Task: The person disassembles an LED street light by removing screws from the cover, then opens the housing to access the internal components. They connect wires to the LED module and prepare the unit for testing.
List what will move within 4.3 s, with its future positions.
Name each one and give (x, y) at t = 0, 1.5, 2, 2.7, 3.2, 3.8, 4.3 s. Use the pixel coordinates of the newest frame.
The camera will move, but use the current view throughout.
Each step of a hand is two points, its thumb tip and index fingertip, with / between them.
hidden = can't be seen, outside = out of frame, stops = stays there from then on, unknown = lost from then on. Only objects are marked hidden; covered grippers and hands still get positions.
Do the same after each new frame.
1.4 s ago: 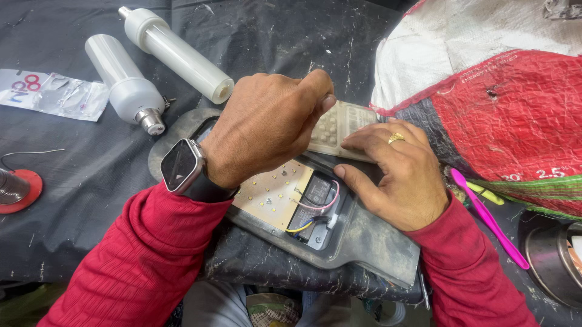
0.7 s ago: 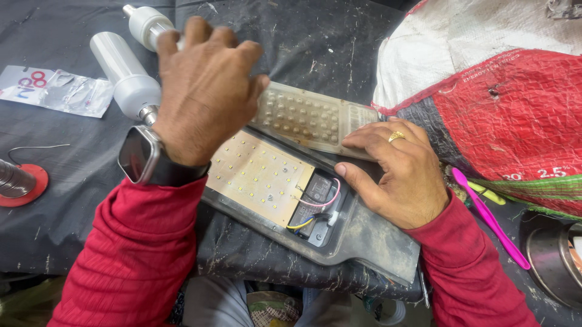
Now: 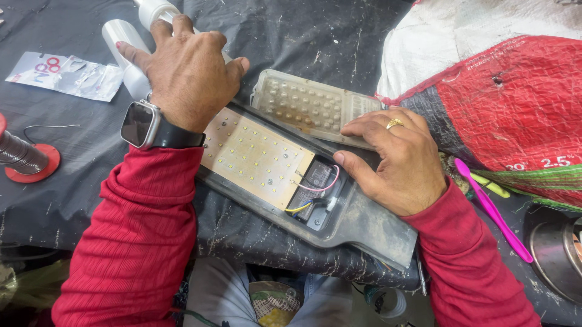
white tube bulb with metal cap: (130, 58) hidden (0, 96) stops
long translucent tube bulb: (164, 18) hidden (22, 55) stops
dirty clear lens cover: (314, 107) (314, 107) (314, 107) (314, 107) (314, 107) (313, 120) (266, 10)
right hand: (340, 158)/(349, 132) (331, 159)/(339, 137) (330, 157)/(337, 135) (334, 162)/(339, 139) (342, 166)/(352, 137) (356, 173)/(365, 83) (314, 46)/(321, 29)

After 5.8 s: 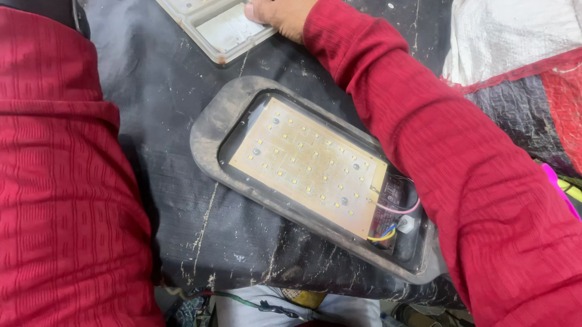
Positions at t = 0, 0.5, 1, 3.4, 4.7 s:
dirty clear lens cover: (214, 18) (228, 13) (190, 7) hidden hidden
red, white and green woven bag: (523, 82) (523, 82) (523, 82) outside outside
right hand: (245, 8)/(253, 14) outside outside outside outside

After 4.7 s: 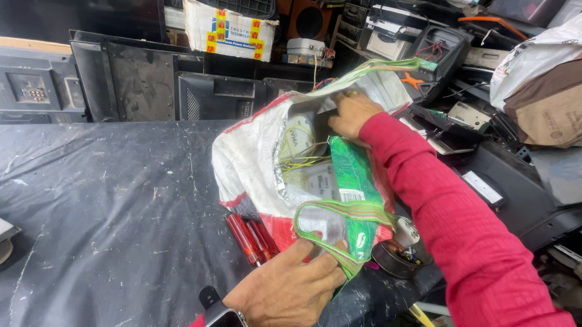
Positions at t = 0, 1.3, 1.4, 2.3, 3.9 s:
red, white and green woven bag: (305, 177) (276, 252) (294, 277) stops
grey Vihan LED street light: hidden hidden (228, 150) outside hidden
left hand: (322, 299)/(334, 269) (291, 324)/(279, 298) outside outside unknown

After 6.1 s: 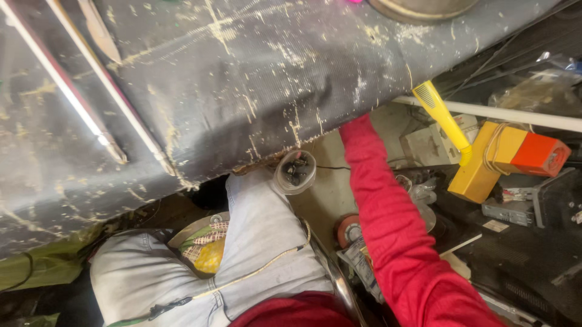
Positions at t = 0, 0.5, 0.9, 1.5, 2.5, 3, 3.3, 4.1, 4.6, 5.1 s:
grey Vihan LED street light: hidden (13, 33) (13, 33) outside outside outside outside outside outside outside
long red-handled screwdriver: (231, 70) (231, 70) (231, 70) (66, 24) hidden hidden hidden hidden hidden hidden
right hand: (331, 96)/(340, 72) (431, 245)/(459, 238) (342, 292)/(408, 286) outside unknown

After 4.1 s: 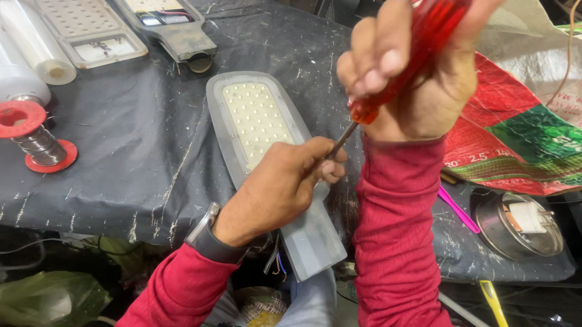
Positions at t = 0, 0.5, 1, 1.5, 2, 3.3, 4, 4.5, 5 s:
long red-handled screwdriver: (364, 113) (351, 115) (368, 108) (381, 109) (380, 107) (415, 93) (409, 85) (372, 91) (359, 109)
left hand: (330, 163)/(344, 155) (345, 177)/(318, 151) (344, 183)/(323, 142) (336, 179)/(325, 128) (331, 176)/(323, 128) (304, 201)/(305, 198) (241, 122)/(223, 136) (181, 120)/(162, 108) (250, 181)/(248, 171)
right hand: (495, 18)/(398, 37) (335, 149)/(337, 135) (336, 149)/(341, 129) (350, 143)/(349, 123) (346, 140)/(345, 123) (376, 123)/(381, 104) (369, 110)/(375, 95) (333, 131)/(342, 108) (305, 150)/(321, 128)

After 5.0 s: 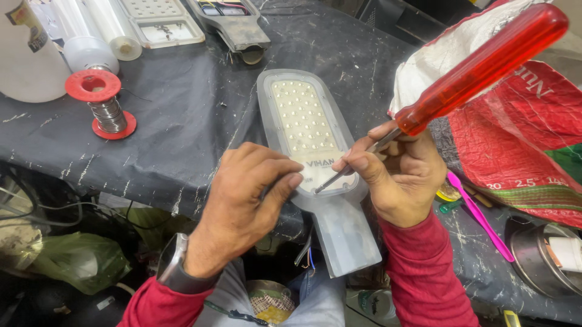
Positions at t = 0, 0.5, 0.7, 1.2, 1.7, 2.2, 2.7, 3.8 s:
long red-handled screwdriver: (411, 121) (403, 138) (400, 147) (390, 146) (378, 118) (373, 101) (397, 121) (403, 92)
left hand: (297, 179)/(297, 168) (330, 190)/(329, 180) (330, 195)/(328, 186) (345, 181)/(363, 153) (359, 186)/(327, 157) (334, 189)/(329, 152) (323, 202)/(313, 196) (246, 105)/(225, 104)
right hand: (357, 155)/(374, 135) (427, 165)/(423, 102) outside/(506, 58) (570, 23)/(444, 77) (358, 146)/(359, 114) (349, 154)/(344, 125) (358, 160)/(359, 134) (361, 116)/(363, 105)

